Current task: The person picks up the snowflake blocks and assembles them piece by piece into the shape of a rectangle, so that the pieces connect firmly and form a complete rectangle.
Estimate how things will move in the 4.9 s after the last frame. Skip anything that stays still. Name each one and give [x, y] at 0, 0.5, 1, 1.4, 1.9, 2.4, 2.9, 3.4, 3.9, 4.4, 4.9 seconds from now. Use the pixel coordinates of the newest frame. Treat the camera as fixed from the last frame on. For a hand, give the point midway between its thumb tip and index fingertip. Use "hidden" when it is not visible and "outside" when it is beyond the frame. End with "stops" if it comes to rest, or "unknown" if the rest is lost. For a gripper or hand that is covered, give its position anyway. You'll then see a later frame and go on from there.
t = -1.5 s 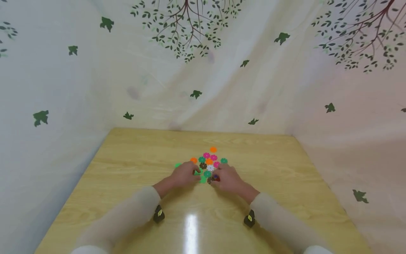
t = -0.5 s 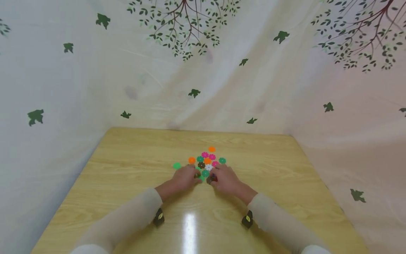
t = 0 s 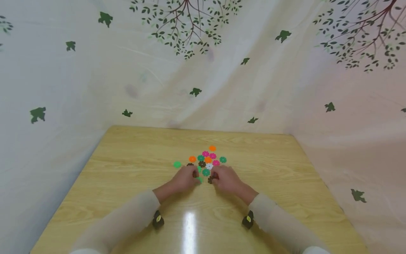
light green snowflake block: [200, 180] [199, 177] [202, 181] [203, 183] [205, 184] [205, 184] [206, 186] [208, 179] [206, 186] stops
brown snowflake block: [211, 180] [208, 175] [205, 172] [204, 175] [203, 177] [204, 177] [205, 179] [207, 173] [205, 178] stops
left hand: [200, 180] [199, 176] [202, 179] [203, 181] [204, 182] [203, 181] [204, 183] [207, 176] [205, 183] stops
right hand: [212, 179] [209, 176] [207, 172] [206, 174] [205, 175] [203, 175] [204, 177] [206, 171] [213, 173] [220, 180] [220, 184]

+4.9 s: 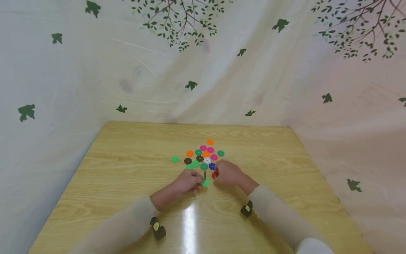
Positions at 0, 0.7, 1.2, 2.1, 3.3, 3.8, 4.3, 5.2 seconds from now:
brown snowflake block: [205, 175] [204, 174] [204, 174] [204, 176] [204, 178] [204, 180] [204, 182] [204, 183]
red snowflake block: [215, 174] [214, 173] [210, 169] [204, 168] [206, 171] [204, 173] stops
right hand: [218, 178] [214, 176] [209, 168] [205, 167] [206, 169] [216, 163] [213, 167] [207, 170]

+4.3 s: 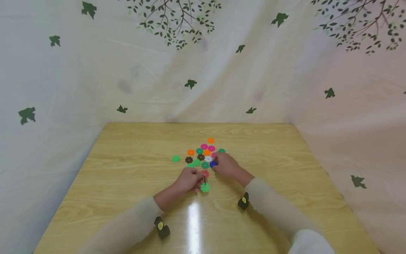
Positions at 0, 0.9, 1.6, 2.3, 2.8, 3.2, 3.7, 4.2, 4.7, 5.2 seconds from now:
brown snowflake block: [205, 181] [205, 182] [203, 184] [204, 186] [206, 188] [204, 189] [204, 187] [205, 185] [206, 187] [206, 189]
red snowflake block: [206, 174] [206, 175] [205, 178] [206, 180] [208, 182] [207, 181] [206, 180] [207, 179] [208, 180] [208, 182]
blue snowflake block: [213, 164] [208, 168] [206, 172] stops
red snowflake block: hidden hidden hidden hidden hidden hidden hidden [223, 167] [212, 164] [209, 167]
right hand: [214, 165] [207, 169] [206, 172] [206, 171] [208, 173] [208, 173] [213, 165] [224, 167] [212, 163] [209, 165]

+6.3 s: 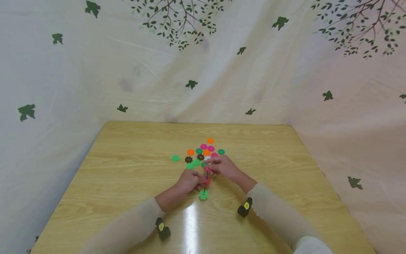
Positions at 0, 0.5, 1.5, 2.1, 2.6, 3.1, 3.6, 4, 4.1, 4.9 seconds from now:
light green snowflake block: [204, 195] [202, 197] [201, 201] [201, 201] [200, 200] [198, 201] [200, 202] [201, 205] [203, 204] [205, 205]
brown snowflake block: [205, 189] [203, 191] [202, 194] [202, 194] [201, 194] [200, 195] [201, 197] [202, 199] stops
red snowflake block: [207, 182] [204, 184] [202, 187] [202, 187] [202, 187] [201, 188] [202, 190] stops
blue snowflake block: [207, 176] [205, 177] [204, 180] [204, 180] [203, 180] [202, 181] stops
red snowflake block: [208, 169] [207, 171] [204, 173] [204, 173] [205, 174] stops

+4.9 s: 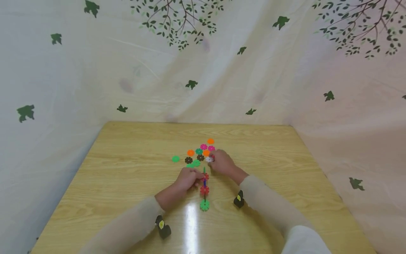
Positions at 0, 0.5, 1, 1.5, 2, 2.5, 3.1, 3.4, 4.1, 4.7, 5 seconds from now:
light green snowflake block: [205, 205] [204, 205] [204, 205] [203, 207] [202, 208] [198, 208] [197, 206] [197, 206] [195, 206] [195, 208] [196, 210]
brown snowflake block: [205, 198] [204, 198] [204, 199] [203, 200] [203, 202] [199, 202] stops
white snowflake block: [209, 159] [209, 161] [206, 161] [206, 165] [205, 167] [206, 167] [205, 165] [205, 165] [205, 167] stops

